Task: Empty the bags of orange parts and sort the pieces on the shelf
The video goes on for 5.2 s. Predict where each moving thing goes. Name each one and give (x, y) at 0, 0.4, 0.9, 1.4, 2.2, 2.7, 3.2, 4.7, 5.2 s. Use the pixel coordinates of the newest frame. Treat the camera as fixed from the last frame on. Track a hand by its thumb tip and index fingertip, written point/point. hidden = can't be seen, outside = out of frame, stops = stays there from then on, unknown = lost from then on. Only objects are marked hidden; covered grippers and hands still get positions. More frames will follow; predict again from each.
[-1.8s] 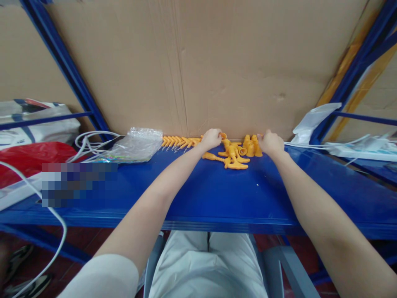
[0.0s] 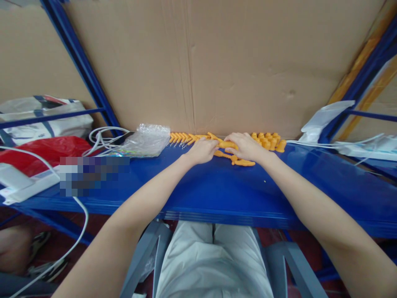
orange T-handle corkscrew: (216, 142) (216, 140) (217, 140) (217, 140) (210, 129) (219, 135) hidden (213, 138) (213, 138)
orange plastic cap: (233, 146) (231, 147) (276, 135) (277, 139) (276, 139) (275, 139) (275, 139) hidden hidden
left hand: (216, 147)/(216, 150) (217, 148)/(216, 150) (212, 146)/(211, 149) (214, 148)/(212, 150) (210, 133)/(214, 134) (217, 139)/(221, 135) unknown
right hand: (226, 147)/(222, 143) (227, 147)/(225, 146) (272, 139)/(272, 136) (278, 146)/(276, 144) (279, 145)/(278, 140) (274, 145)/(276, 142) (277, 146)/(276, 142) (251, 145)/(248, 146) (254, 137)/(251, 137)

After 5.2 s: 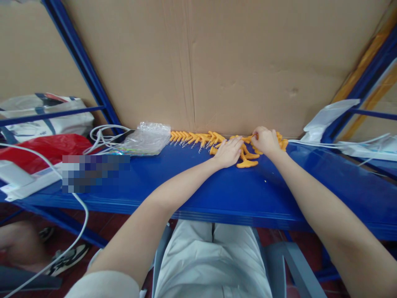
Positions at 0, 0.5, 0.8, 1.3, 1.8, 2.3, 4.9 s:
orange T-handle corkscrew: (241, 141) (230, 138) (228, 140) stops
orange plastic cap: (253, 138) (239, 138) (237, 140) (238, 142) (237, 141) (236, 143) (292, 143)
left hand: (238, 149)/(243, 142) (225, 141)/(232, 134) (224, 143)/(227, 143) (229, 144)/(228, 145) (228, 145)/(228, 145) (229, 145)/(229, 145) (226, 146)/(230, 143)
right hand: (255, 136)/(251, 136) (241, 135)/(238, 133) (236, 139)/(235, 140) (237, 143)/(235, 140) (235, 143)/(234, 141) (238, 142)/(234, 143) (289, 142)/(293, 139)

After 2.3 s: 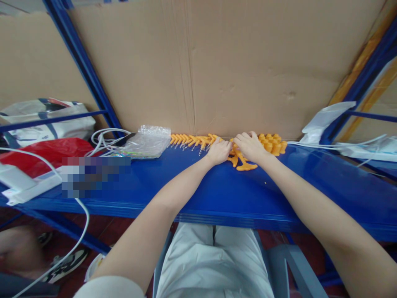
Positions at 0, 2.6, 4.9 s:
orange T-handle corkscrew: (230, 142) (227, 143) (216, 135)
orange plastic cap: (236, 145) (292, 145) hidden
left hand: (229, 147)/(229, 147) (226, 149)/(230, 145) (215, 142)/(218, 142)
right hand: (238, 144)/(234, 145) (288, 143)/(292, 141) (235, 158)/(237, 158)

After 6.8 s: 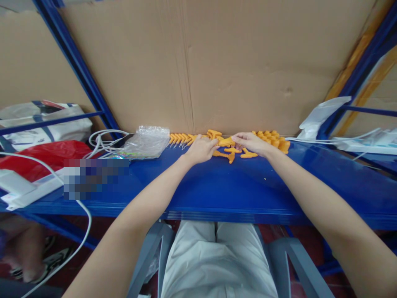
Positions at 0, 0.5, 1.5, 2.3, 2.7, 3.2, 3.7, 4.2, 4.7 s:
orange T-handle corkscrew: (216, 143) (218, 144) (217, 144) (206, 139) (214, 137) (202, 131) (215, 120) (215, 133) (208, 133)
orange plastic cap: (228, 142) (228, 148) (227, 144) (228, 134) (243, 126) (266, 145) (265, 151) (268, 149) (281, 147)
left hand: (217, 146)/(215, 147) (220, 151)/(218, 151) (224, 148)/(219, 154) (220, 135)/(221, 149) (223, 137)/(231, 147) (201, 136)/(202, 136) (213, 126)/(215, 129) (213, 135)/(216, 136) (213, 141)/(215, 137)
right hand: (227, 137)/(230, 143) (227, 147)/(231, 149) (223, 147)/(225, 146) (231, 132)/(224, 133) (246, 123)/(239, 123) (257, 140)/(270, 144) (262, 148)/(266, 152) (265, 147)/(270, 151) (276, 144)/(285, 150)

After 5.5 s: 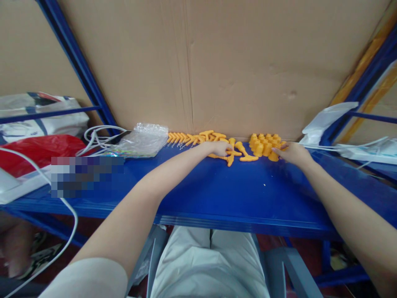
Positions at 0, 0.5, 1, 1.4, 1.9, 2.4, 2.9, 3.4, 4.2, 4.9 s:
orange T-handle corkscrew: (233, 152) (230, 144) (223, 111) (223, 111) (217, 130) (219, 145) (220, 148) stops
orange plastic cap: (232, 142) (233, 136) (235, 128) (242, 127) (233, 141) (235, 144) (233, 151) stops
left hand: (224, 154)/(232, 154) (230, 145)/(233, 141) (219, 116)/(222, 112) (219, 116)/(222, 109) (215, 138)/(220, 127) (220, 148)/(222, 145) (216, 152)/(218, 146) (218, 157)/(223, 149) (220, 157)/(222, 152) (217, 155)/(220, 148)
right hand: (272, 150)/(276, 154) (275, 145)/(277, 148) (255, 142)/(257, 128) (237, 130)/(233, 123) (229, 144)/(227, 140) (237, 143)/(232, 144) (230, 154)/(226, 150) (233, 155)/(231, 152) (234, 152)/(230, 150) (232, 153)/(228, 150)

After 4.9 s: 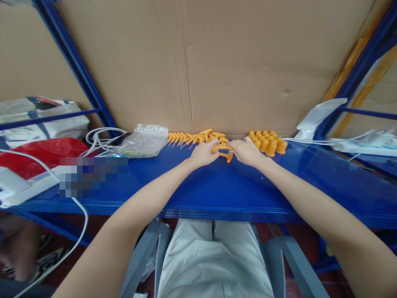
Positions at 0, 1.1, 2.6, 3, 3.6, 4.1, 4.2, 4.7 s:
orange plastic cap: (231, 147) (232, 149) (273, 134) hidden hidden hidden hidden hidden
orange plastic cap: (281, 147) (281, 147) (281, 147) (281, 147) (273, 154) (263, 152) (263, 152) hidden
right hand: (231, 150)/(226, 148) (228, 151)/(225, 149) (264, 139)/(268, 138) unknown

